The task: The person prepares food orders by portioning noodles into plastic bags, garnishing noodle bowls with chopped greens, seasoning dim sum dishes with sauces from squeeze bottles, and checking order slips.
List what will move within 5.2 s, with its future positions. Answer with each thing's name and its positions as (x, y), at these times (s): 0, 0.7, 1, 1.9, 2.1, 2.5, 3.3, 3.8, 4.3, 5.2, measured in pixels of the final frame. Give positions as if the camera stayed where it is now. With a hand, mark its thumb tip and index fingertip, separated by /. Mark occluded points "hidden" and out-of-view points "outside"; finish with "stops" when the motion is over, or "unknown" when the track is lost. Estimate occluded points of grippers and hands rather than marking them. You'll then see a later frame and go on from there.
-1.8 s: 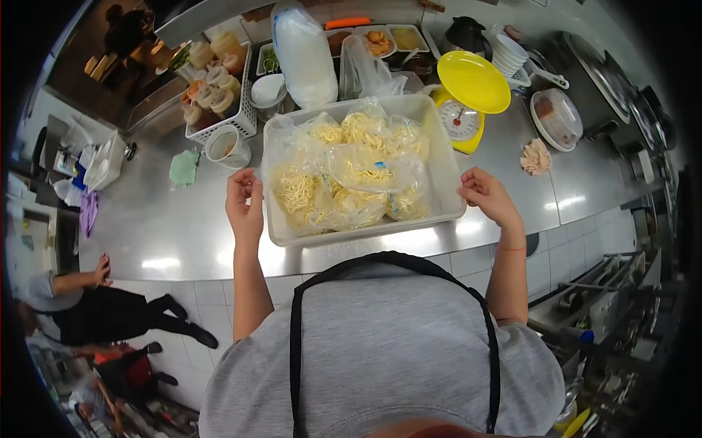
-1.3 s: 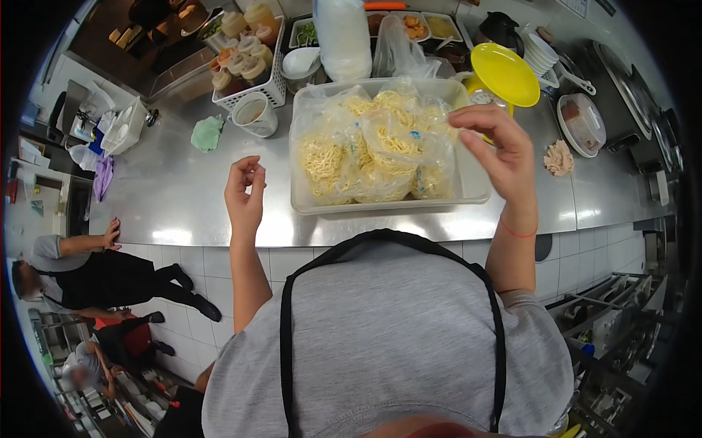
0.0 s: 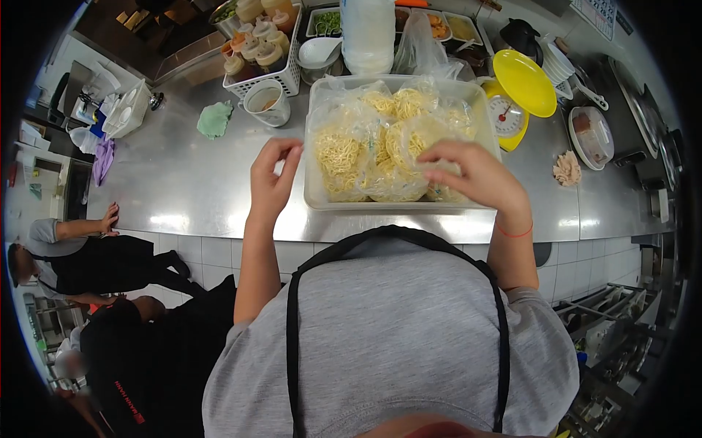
left hand: (298, 151)/(299, 145) (331, 104)/(336, 96) (282, 83)/(307, 60) (202, 87)/(222, 56) (206, 86)/(209, 67) (289, 78)/(263, 56) (301, 52)/(308, 54) (291, 38)/(317, 45) (315, 75)/(333, 69) (391, 121)/(377, 52)
right hand: (432, 173)/(430, 161) (338, 117)/(334, 111) (326, 139)/(316, 116) (313, 199)/(302, 196) (366, 126)/(355, 117) (383, 118)/(379, 115) (430, 124)/(425, 92) (442, 111)/(447, 61) (379, 145)/(388, 121) (436, 72)/(431, 78)

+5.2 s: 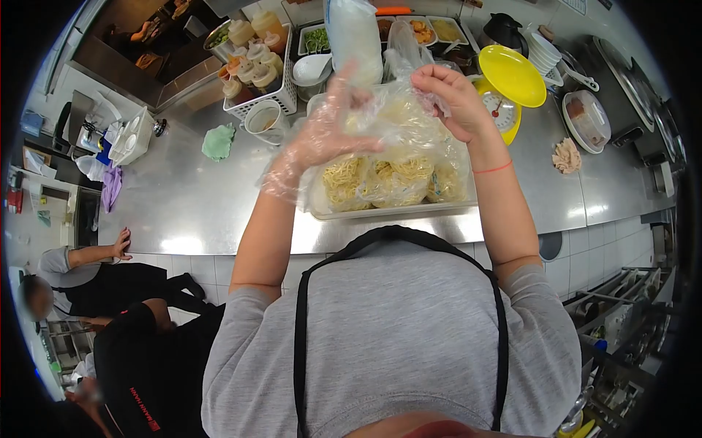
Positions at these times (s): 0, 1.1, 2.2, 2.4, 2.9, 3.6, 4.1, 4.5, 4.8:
small clear bag of yellow noodles: (408, 164) (408, 164) (408, 164) (408, 164) (408, 164) (417, 160) (397, 159) (405, 175) (400, 183)
left hand: (380, 128)/(360, 65) (358, 82)/(357, 85) (399, 172)/(410, 154) (408, 184)/(425, 169) (356, 185)/(346, 148) (389, 128)/(385, 111) (406, 116)/(398, 106) (393, 179)/(415, 111) (417, 158)/(427, 150)
right hand: (418, 77)/(414, 83) (392, 145)/(387, 134) (486, 73)/(436, 32) (506, 44)/(500, 7) (470, 112)/(470, 90) (463, 120)/(460, 105) (416, 120)/(414, 99) (376, 128)/(356, 116) (377, 90)/(370, 79)

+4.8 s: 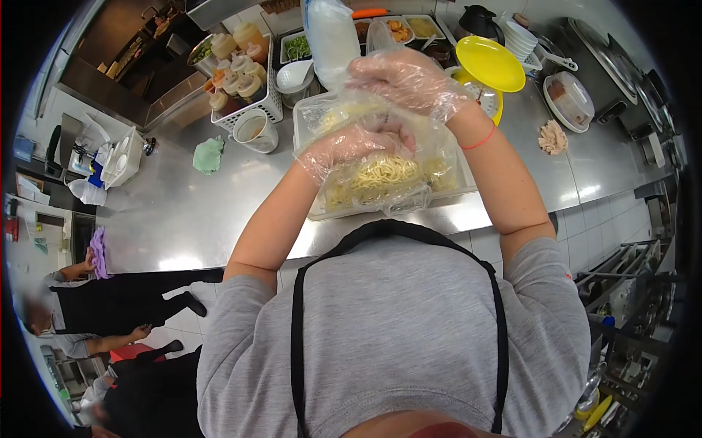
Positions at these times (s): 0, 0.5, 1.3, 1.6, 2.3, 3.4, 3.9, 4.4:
small clear bag of yellow noodles: (386, 166) (382, 158) (400, 157) (401, 115) (385, 79) (392, 75) (404, 98) (376, 77)
left hand: (402, 148)/(412, 140) (382, 131)/(388, 118) (384, 113)/(392, 97) (379, 106)/(376, 81) (361, 77)/(359, 63) (355, 76)/(348, 69) (368, 99)/(373, 82) (345, 75)/(341, 78)
right hand: (358, 86)/(351, 76) (360, 102)/(348, 92) (371, 117)/(367, 86) (408, 78)/(403, 59) (368, 91)/(385, 55) (380, 89)/(395, 65) (414, 102)/(410, 92) (351, 112)/(343, 111)

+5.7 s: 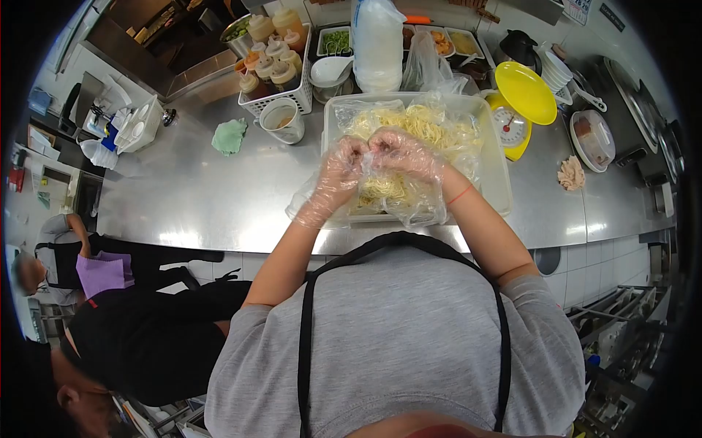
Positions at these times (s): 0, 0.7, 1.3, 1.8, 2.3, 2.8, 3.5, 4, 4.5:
large translucent plastic bag: (427, 66) (427, 66) (427, 66) (427, 66) (427, 66) (433, 46) (409, 106) (396, 120) (359, 132)
left hand: (364, 161)/(365, 153) (365, 162)/(361, 150) (358, 166)/(355, 153) (362, 161)/(359, 154) (364, 188)/(358, 175) (357, 100)/(306, 50) (369, 150)/(357, 143) (329, 141)/(325, 133) (313, 120)/(307, 118)
right hand: (374, 166)/(372, 154) (372, 159)/(373, 153) (370, 165)/(370, 158) (368, 169)/(370, 163) (375, 146)/(380, 131) (431, 42)/(438, 36) (457, 100)/(461, 100) (434, 132)/(434, 116) (416, 157)/(413, 131)

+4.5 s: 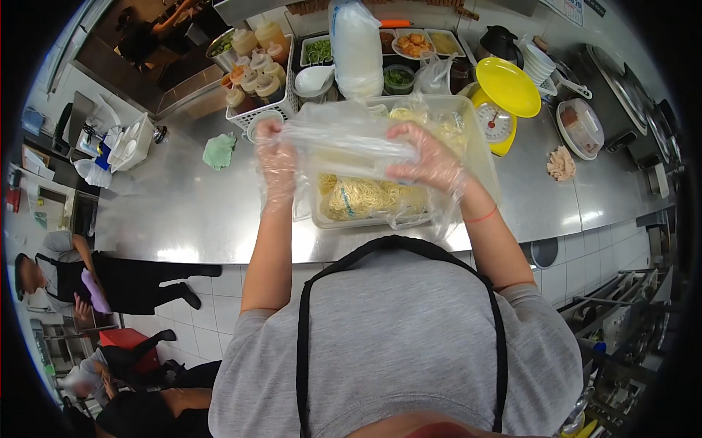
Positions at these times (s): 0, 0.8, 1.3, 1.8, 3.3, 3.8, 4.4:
small clear bag of yellow noodles: (358, 197) (358, 197) (358, 197) (339, 200) (515, 165) (524, 178) (524, 178)
large translucent plastic bag: (342, 139) (340, 144) (368, 127) (271, 118) (511, 167) (521, 171) (521, 171)
small clear bag of yellow noodles: (330, 181) (330, 181) (330, 181) (330, 181) (330, 181) (330, 181) (351, 165)
left hand: (297, 131)/(291, 129) (292, 131)/(277, 128) (305, 149)/(311, 140) (232, 145)/(215, 129) (453, 158)/(473, 119) (316, 133)/(309, 105) (356, 125)/(349, 74)
right hand: (399, 160)/(394, 134) (398, 183)/(393, 157) (425, 117)/(428, 99) (352, 217)/(338, 182) (513, 178)/(526, 164) (389, 152)/(412, 143) (361, 115)/(358, 107)

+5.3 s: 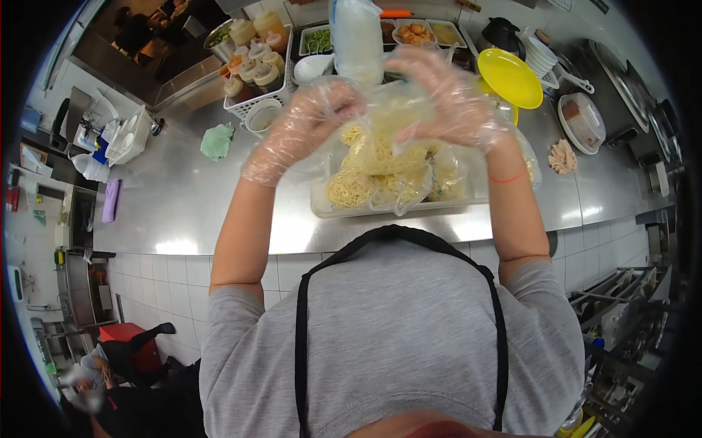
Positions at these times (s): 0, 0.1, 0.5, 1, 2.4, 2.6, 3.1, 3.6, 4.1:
small clear bag of yellow noodles: (384, 145) (392, 147) (510, 75) (519, 72) (388, 182) (397, 186) (387, 184) (388, 167) (345, 130)
left hand: (353, 114)/(351, 107) (371, 119)/(374, 111) (311, 114)/(299, 83) (324, 120)/(312, 92) (375, 173)/(389, 97) (409, 171)/(425, 141) (419, 142)/(433, 125) (393, 135)/(397, 138) (399, 160)/(403, 128)
right hand: (401, 107)/(404, 75) (392, 125)/(393, 103) (519, 35)/(511, 20) (526, 54)/(528, 40) (391, 83)/(381, 69) (354, 90)/(345, 79) (386, 158)/(368, 129) (461, 66)/(435, 54) (423, 138)/(404, 117)

